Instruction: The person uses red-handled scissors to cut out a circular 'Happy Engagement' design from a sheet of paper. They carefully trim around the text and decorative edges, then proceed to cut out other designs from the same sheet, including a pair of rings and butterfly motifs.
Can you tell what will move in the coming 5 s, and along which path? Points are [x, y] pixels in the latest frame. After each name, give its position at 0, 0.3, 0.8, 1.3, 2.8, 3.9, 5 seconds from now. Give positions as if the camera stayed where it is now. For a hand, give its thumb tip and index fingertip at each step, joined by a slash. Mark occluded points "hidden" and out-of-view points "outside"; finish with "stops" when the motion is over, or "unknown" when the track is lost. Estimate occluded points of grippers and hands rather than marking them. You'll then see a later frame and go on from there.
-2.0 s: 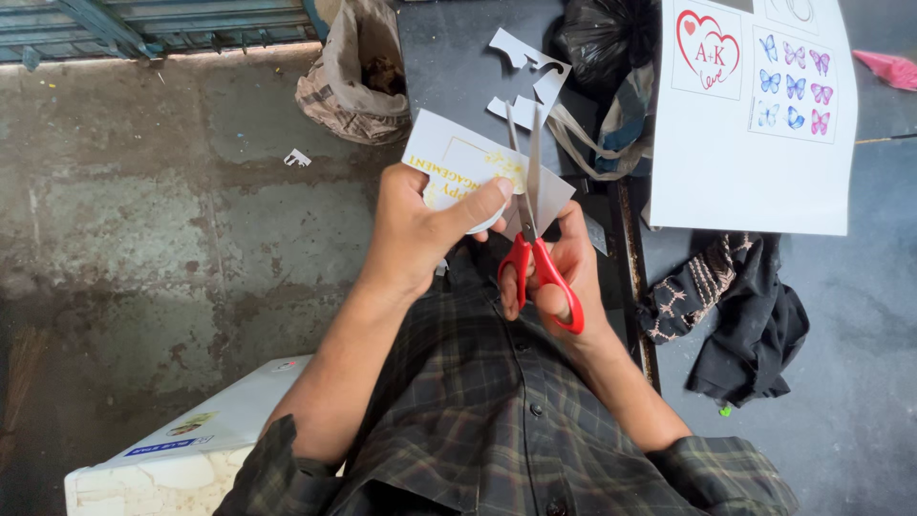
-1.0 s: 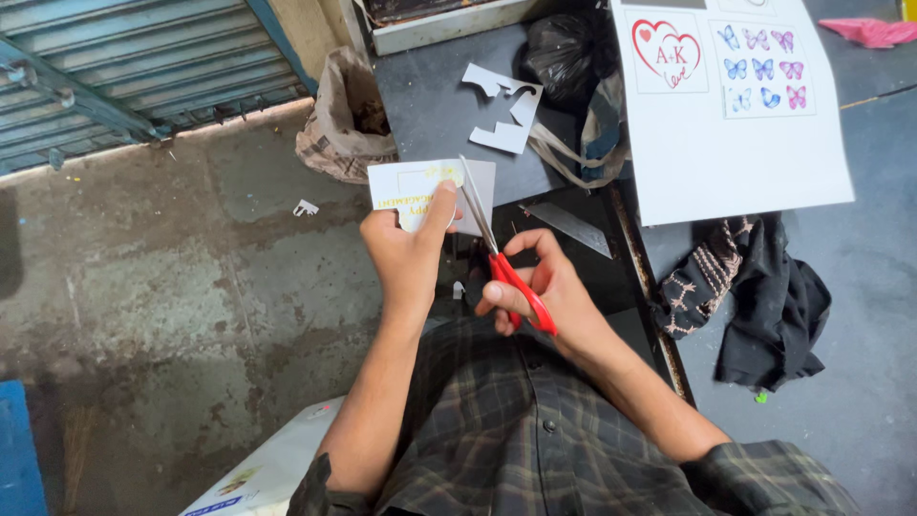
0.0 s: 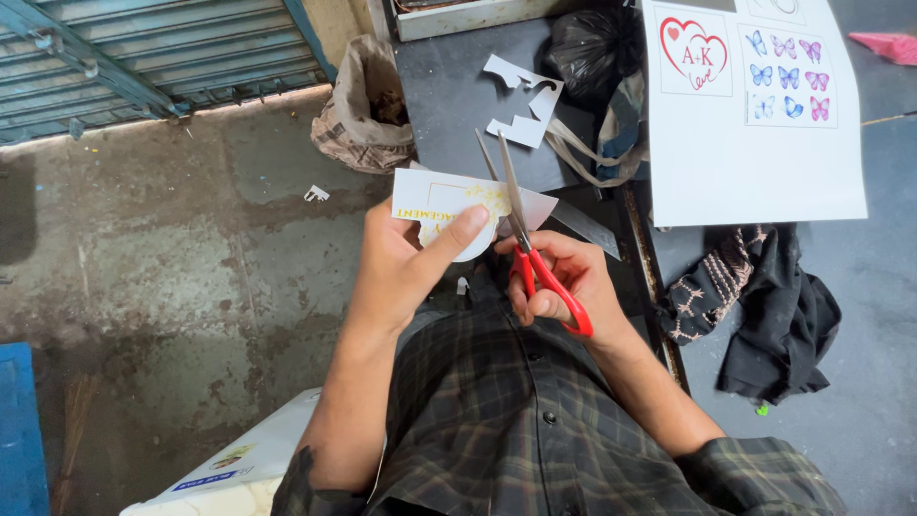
'Happy Engagement' paper cutout: [456, 209] [454, 209] [467, 225] [466, 221] [476, 236] [491, 239] [487, 224]
left hand: [474, 219]/[476, 197] [484, 199]/[485, 193] [497, 216]/[496, 203] [493, 208]/[491, 197] [475, 233]/[471, 181] [493, 219]/[495, 200] [492, 227]/[421, 177]
right hand: [537, 307]/[503, 249] [548, 317]/[503, 261] [563, 321]/[509, 264] [556, 320]/[504, 260] [569, 312]/[515, 255] [558, 304]/[512, 254] [541, 302]/[514, 244]

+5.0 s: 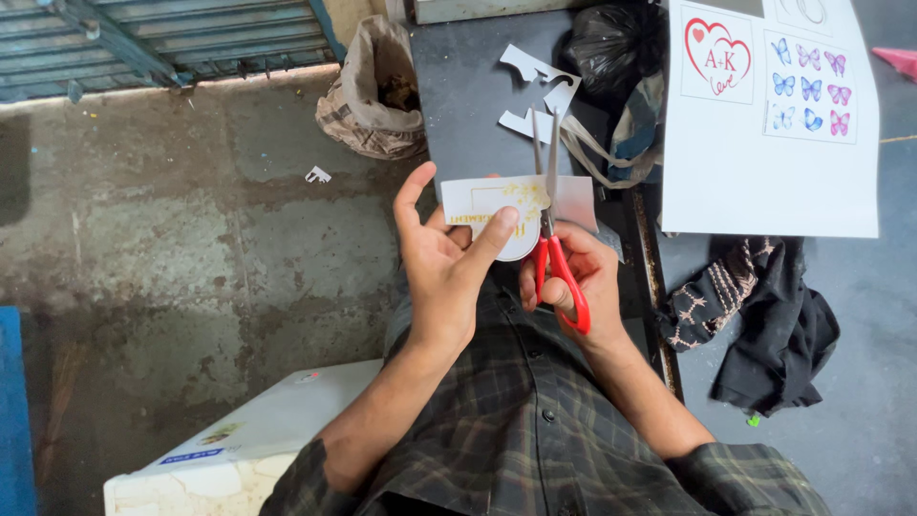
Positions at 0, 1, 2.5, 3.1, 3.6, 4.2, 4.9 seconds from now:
red-handled scissors: [549, 229] [543, 237] [533, 246] [536, 242] stops
'Happy Engagement' paper cutout: [500, 212] [484, 193] [461, 191] [470, 184] [487, 173] stops
left hand: [506, 216]/[434, 160] [488, 198]/[480, 158] [477, 206]/[465, 128] [479, 198]/[449, 109] [502, 198]/[423, 131] [505, 199]/[462, 126] [504, 200]/[460, 125]
right hand: [551, 295]/[524, 235] [565, 304]/[519, 247] [554, 318]/[517, 257] [559, 307]/[511, 251] [555, 300]/[514, 245] stops

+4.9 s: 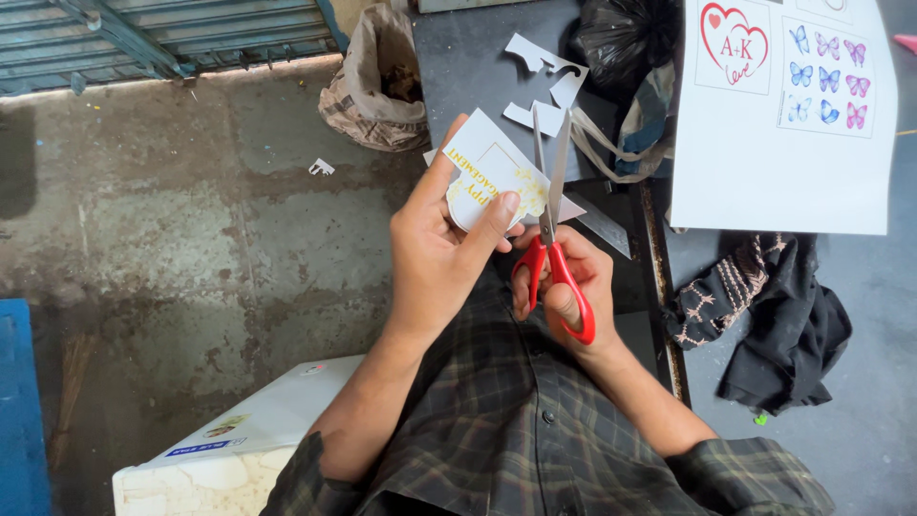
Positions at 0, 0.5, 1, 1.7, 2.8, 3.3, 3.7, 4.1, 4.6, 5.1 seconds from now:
red-handled scissors: [547, 235] [538, 238] [535, 241] [544, 235] [524, 249] [533, 241] [523, 250] [521, 251] [525, 250] [538, 241]
'Happy Engagement' paper cutout: [491, 173] [479, 170] [476, 170] [484, 177] [467, 175] [477, 175] [467, 176] [475, 164] [497, 154] [517, 153]
left hand: [509, 196]/[464, 119] [495, 197]/[459, 113] [494, 198]/[461, 111] [504, 197]/[460, 120] [482, 208]/[466, 109] [495, 208]/[467, 116] [482, 212]/[465, 105] [482, 195]/[438, 77] [490, 174]/[457, 112] [500, 185]/[476, 116]
right hand: [562, 298]/[522, 242] [548, 306]/[514, 248] [547, 312]/[512, 251] [564, 300]/[518, 245] [552, 325]/[505, 264] [558, 303]/[506, 255] [551, 322]/[502, 265] [551, 323]/[500, 265] [552, 322]/[503, 262] [577, 302]/[506, 255]

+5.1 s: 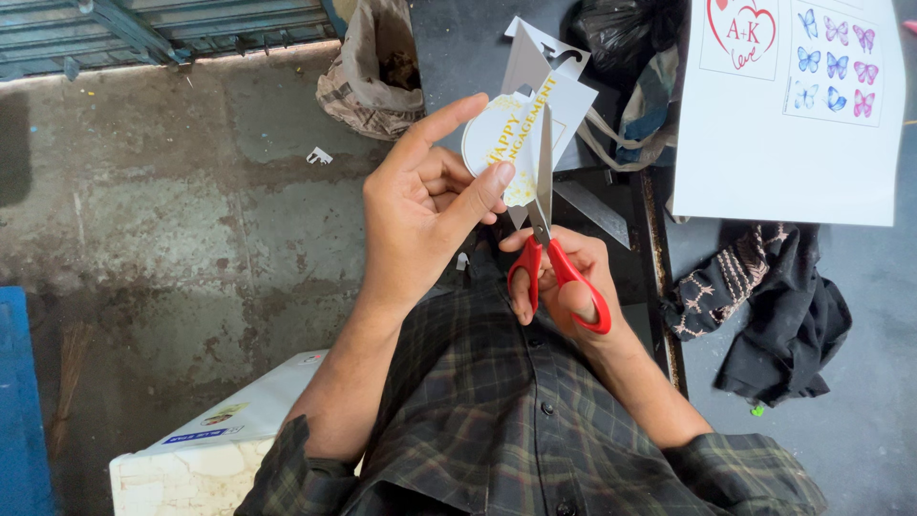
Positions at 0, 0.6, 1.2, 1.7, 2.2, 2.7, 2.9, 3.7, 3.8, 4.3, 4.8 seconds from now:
'Happy Engagement' paper cutout: [521, 140] [518, 146] [521, 150] [517, 147] [508, 151] [509, 148] [508, 148] [515, 153] [510, 148] [505, 153] [500, 157]
left hand: [504, 174]/[479, 102] [498, 175]/[476, 103] [501, 177]/[488, 105] [499, 179]/[479, 108] [500, 185]/[461, 125] [492, 182]/[459, 119] [491, 183]/[460, 117] [494, 180]/[480, 110] [497, 181]/[472, 111] [502, 186]/[460, 127] [509, 195]/[455, 159]
right hand: [582, 295]/[509, 246] [564, 310]/[514, 254] [571, 317]/[513, 256] [564, 315]/[516, 255] [580, 298]/[520, 250] [570, 311]/[515, 253] [564, 313]/[513, 257] [561, 319]/[512, 262] [563, 308]/[516, 260] [577, 301]/[552, 222] [568, 254]/[548, 195]

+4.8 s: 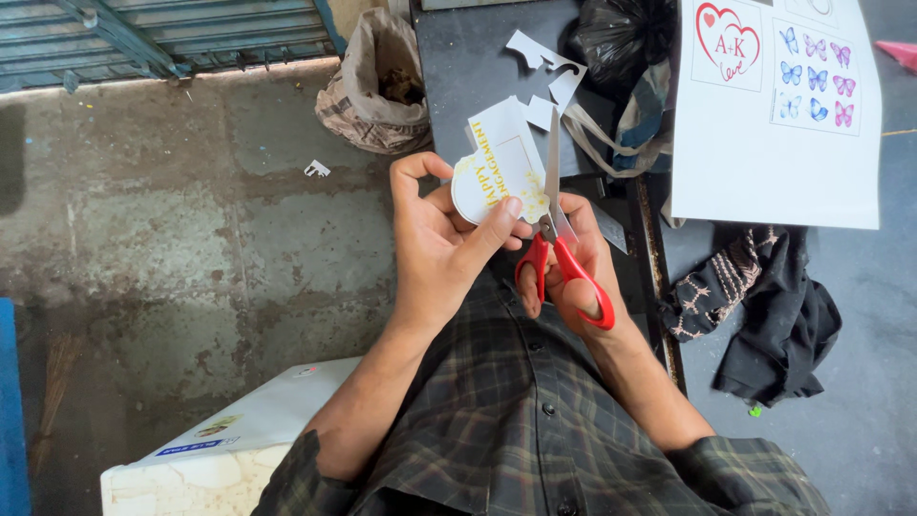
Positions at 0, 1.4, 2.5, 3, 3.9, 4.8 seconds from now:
red-handled scissors: [552, 234] [544, 238] [544, 239] [536, 242] [513, 264] [551, 228]
'Happy Engagement' paper cutout: [499, 166] [485, 170] [510, 157] [513, 156] [514, 188] [509, 165]
left hand: [507, 202]/[455, 168] [495, 201]/[463, 149] [499, 185]/[463, 131] [495, 184]/[466, 124] [481, 178]/[498, 130] [499, 203]/[459, 171]
right hand: [564, 260]/[543, 203] [557, 306]/[551, 214] [564, 305]/[549, 216] [554, 313]/[546, 223] [552, 334]/[522, 231] [574, 292]/[549, 219]

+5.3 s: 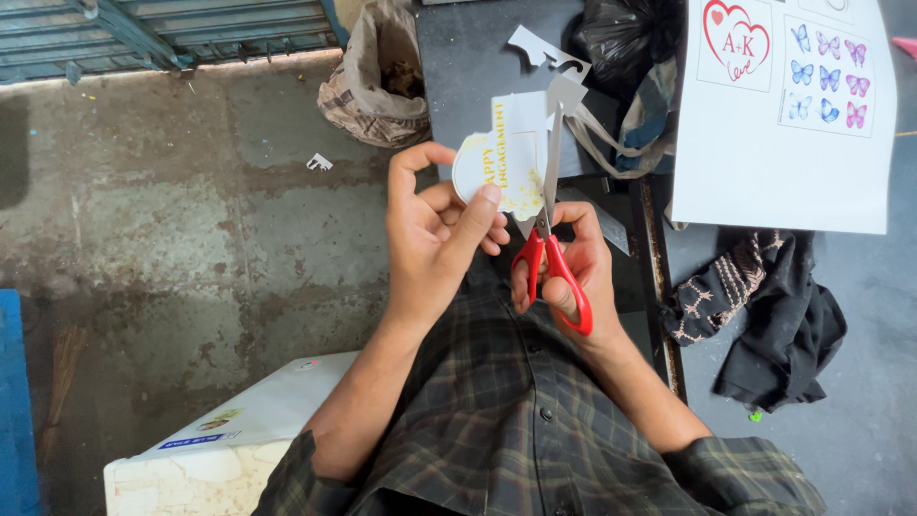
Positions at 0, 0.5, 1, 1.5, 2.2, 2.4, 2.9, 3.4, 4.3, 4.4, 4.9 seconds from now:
red-handled scissors: [545, 228] [529, 246] [520, 264] [508, 278] [527, 255] [536, 275] [534, 258] [527, 277] [519, 279] [520, 277] [529, 267]
'Happy Engagement' paper cutout: [503, 161] [521, 159] [520, 188] [506, 209] [512, 172] [481, 141] [458, 148] [470, 210] [486, 207] [487, 202] [494, 190]
left hand: [490, 194]/[454, 156] [501, 209]/[478, 109] [487, 233]/[497, 132] [469, 250]/[498, 149] [489, 217]/[477, 121] [456, 193]/[432, 89] [435, 179]/[403, 121] [455, 193]/[460, 151] [469, 188]/[473, 151] [465, 183]/[473, 146] [462, 216]/[474, 137]
right hand: [556, 294]/[549, 223] [554, 314]/[532, 230] [561, 335]/[525, 239] [546, 349]/[513, 222] [568, 319]/[526, 237] [587, 335]/[527, 256] [559, 326]/[515, 265] [570, 342]/[518, 290] [560, 337]/[507, 293] [556, 329]/[507, 294] [572, 321]/[510, 280]

